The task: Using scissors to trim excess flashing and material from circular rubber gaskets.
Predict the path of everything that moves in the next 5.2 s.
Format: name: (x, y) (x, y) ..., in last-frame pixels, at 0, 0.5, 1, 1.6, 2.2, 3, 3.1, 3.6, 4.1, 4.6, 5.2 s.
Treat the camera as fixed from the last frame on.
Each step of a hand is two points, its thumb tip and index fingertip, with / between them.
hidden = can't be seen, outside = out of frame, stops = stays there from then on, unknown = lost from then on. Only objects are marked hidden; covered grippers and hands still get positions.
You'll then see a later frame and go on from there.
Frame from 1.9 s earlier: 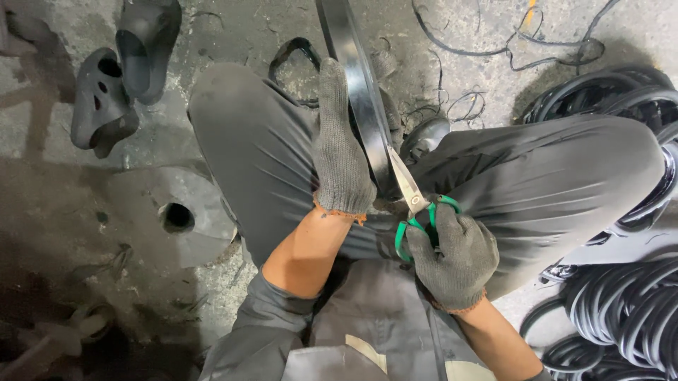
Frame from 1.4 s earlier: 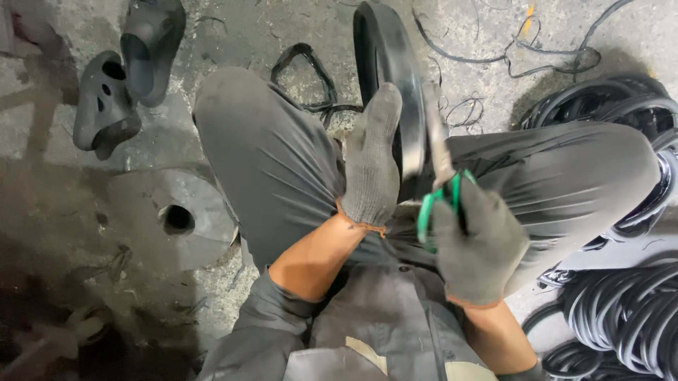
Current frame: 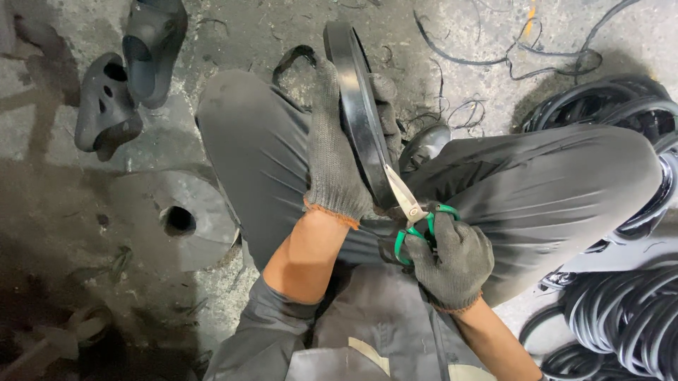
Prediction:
green-handled scissors: (413, 211) (417, 206) (428, 194) (450, 196) (418, 212) (434, 209) (425, 214) (419, 206) (423, 201) (430, 196) (500, 155)
black rubber ring gasket: (361, 112) (367, 107) (379, 95) (377, 109) (361, 106) (365, 105) (364, 105) (364, 108) (375, 101) (377, 92) (390, 110)
left hand: (324, 71)/(378, 92) (337, 84)/(381, 90) (360, 112)/(370, 87) (347, 86)/(393, 90) (330, 87)/(368, 89) (336, 97)/(350, 71) (334, 96)/(354, 72) (333, 94)/(374, 91) (347, 116)/(354, 89) (366, 130)/(370, 101) (360, 106)/(387, 99)
right hand: (409, 235)/(437, 209) (412, 234)/(439, 206) (421, 229)/(445, 203) (456, 214)/(447, 195) (419, 238)/(441, 213) (441, 232)/(455, 212) (430, 240)/(448, 217) (415, 232)/(440, 206) (416, 228)/(443, 204) (425, 232)/(454, 206) (509, 185)/(470, 175)

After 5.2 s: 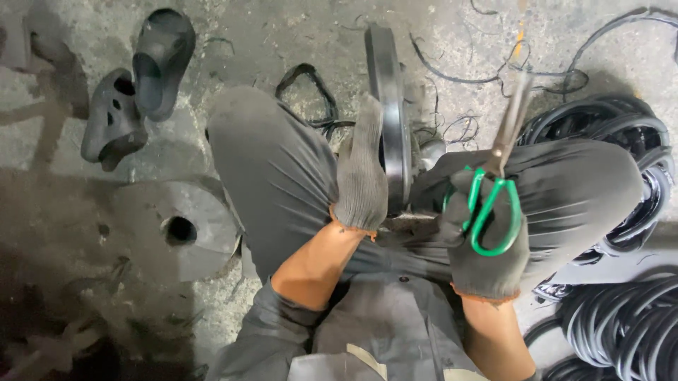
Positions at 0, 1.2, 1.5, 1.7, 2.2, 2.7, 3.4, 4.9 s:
green-handled scissors: (498, 161) (419, 215) (425, 208) (437, 210) (421, 216) (420, 214) (421, 211) (418, 204)
black rubber ring gasket: (391, 116) (367, 113) (369, 110) (365, 110) (368, 112) stops
left hand: (362, 113)/(388, 106) (336, 95)/(375, 102) (342, 100)/(368, 96) (335, 95)/(371, 93) (336, 108)/(358, 87) (343, 101)/(372, 99) (341, 101)/(369, 98) (347, 107)/(370, 101)
right hand: (506, 190)/(468, 180) (414, 239)/(441, 210) (419, 234)/(444, 207) (433, 235)/(452, 214) (420, 242)/(442, 217) (417, 240)/(443, 213) (417, 234)/(442, 207) (413, 232)/(443, 203)

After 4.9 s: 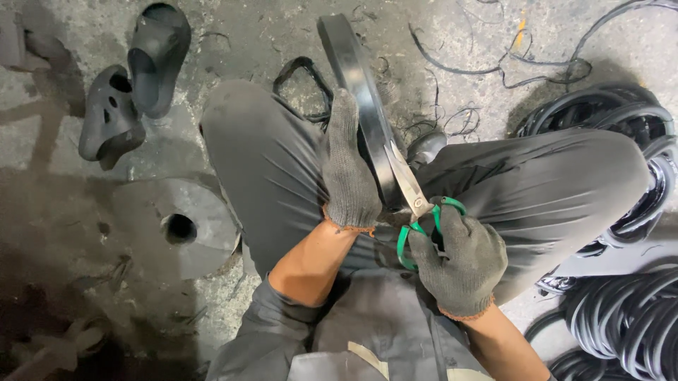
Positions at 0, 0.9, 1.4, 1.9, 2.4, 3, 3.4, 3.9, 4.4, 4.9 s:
green-handled scissors: (418, 203) (426, 213) (427, 209) (430, 206) (452, 179) (612, 118) (545, 118) (436, 205) (420, 225) (416, 217)
black rubber ring gasket: (369, 109) (365, 106) (371, 105) (376, 97) (398, 98) (437, 127) (391, 122) (377, 106) (363, 105) (362, 104)
left hand: (345, 105)/(368, 98) (337, 111)/(348, 88) (342, 109)/(351, 88) (356, 120)/(363, 99) (399, 124)/(415, 124) (425, 144)/(450, 127) (378, 110)/(417, 106) (344, 99)/(365, 89) (331, 86)/(375, 94) (333, 90)/(369, 97)
right hand: (414, 231)/(443, 202) (425, 238)/(443, 215) (419, 235)/(449, 206) (425, 237)/(456, 211) (444, 213)/(465, 189) (618, 155)/(576, 143) (579, 144)/(531, 138) (439, 234)/(448, 208) (421, 248)/(438, 225) (412, 242)/(435, 217)

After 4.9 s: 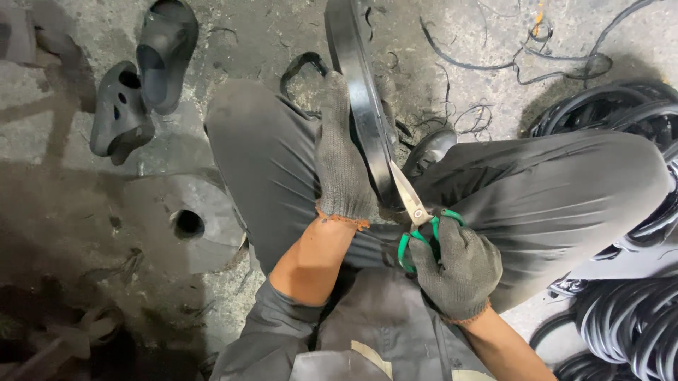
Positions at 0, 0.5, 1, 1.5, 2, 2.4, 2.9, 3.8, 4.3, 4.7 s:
green-handled scissors: (418, 215) (420, 211) (424, 206) (426, 202) (426, 195) (424, 190) (428, 191) (422, 209) stops
black rubber ring gasket: (364, 101) (370, 97) (375, 95) (375, 93) (378, 95) (381, 96) (375, 93) stops
left hand: (335, 86)/(372, 93) (340, 99)/(355, 83) (355, 110)/(362, 89) (361, 114)/(367, 96) (360, 121)/(366, 100) (368, 123)/(377, 104) (368, 128)/(370, 107) (344, 82)/(371, 77) (349, 91)/(363, 77) (355, 94)/(369, 82)
right hand: (414, 240)/(438, 215) (416, 238)/(440, 212) (419, 234)/(446, 211) (420, 236)/(445, 212) (420, 227)/(442, 201) (417, 224)/(449, 194) (424, 230)/(447, 201) (416, 235)/(437, 213) (412, 233)/(438, 210) (413, 234)/(441, 208)

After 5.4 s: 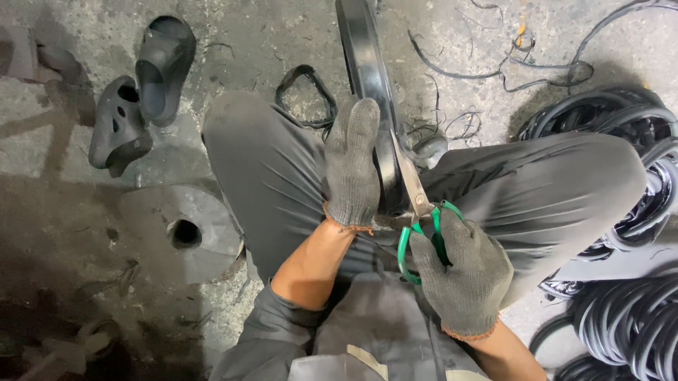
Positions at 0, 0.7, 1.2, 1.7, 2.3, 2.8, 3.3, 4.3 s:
green-handled scissors: (420, 201) (438, 169) (477, 150) outside (603, 93) (444, 197) (417, 212) (413, 207)
black rubber ring gasket: (375, 98) (389, 104) (413, 120) (447, 128) (411, 140) (389, 138) (372, 120) (358, 121)
left hand: (372, 117)/(368, 97) (391, 119)/(389, 103) (405, 147)/(412, 124) (418, 180)/(433, 169) (392, 164)/(417, 154) (370, 125)/(393, 121) (341, 123)/(353, 107) (330, 111)/(361, 109)
right hand: (414, 234)/(437, 208) (436, 200)/(453, 177) (486, 162)/(468, 154) outside/(641, 86) (589, 110)/(621, 120) (446, 224)/(463, 197) (413, 238)/(445, 209) (410, 236)/(432, 213)

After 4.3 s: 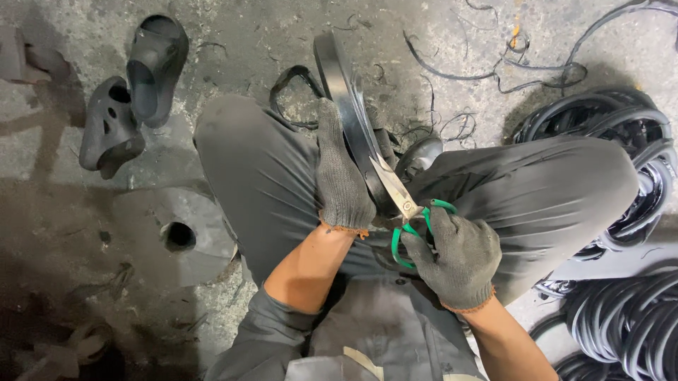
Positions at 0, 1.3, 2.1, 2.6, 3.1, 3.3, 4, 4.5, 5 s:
green-handled scissors: (409, 207) (417, 213) (417, 208) (421, 201) (424, 192) (423, 189) (490, 168) (655, 148) outside
black rubber ring gasket: (354, 122) (360, 119) (366, 111) (371, 109) (369, 111) (368, 110) (380, 131) (383, 111) (552, 108)
left hand: (325, 111)/(357, 109) (334, 105)/(360, 99) (353, 126)/(357, 104) (365, 136)/(366, 112) (371, 128)/(371, 113) (368, 126)/(370, 112) (388, 146)/(396, 118) (278, 94)/(324, 75) outside
right hand: (405, 236)/(427, 214) (413, 236)/(437, 211) (413, 235)/(437, 210) (416, 232)/(440, 209) (420, 226)/(443, 201) (418, 224)/(442, 197) (462, 179)/(476, 180) (647, 184)/(569, 151) outside

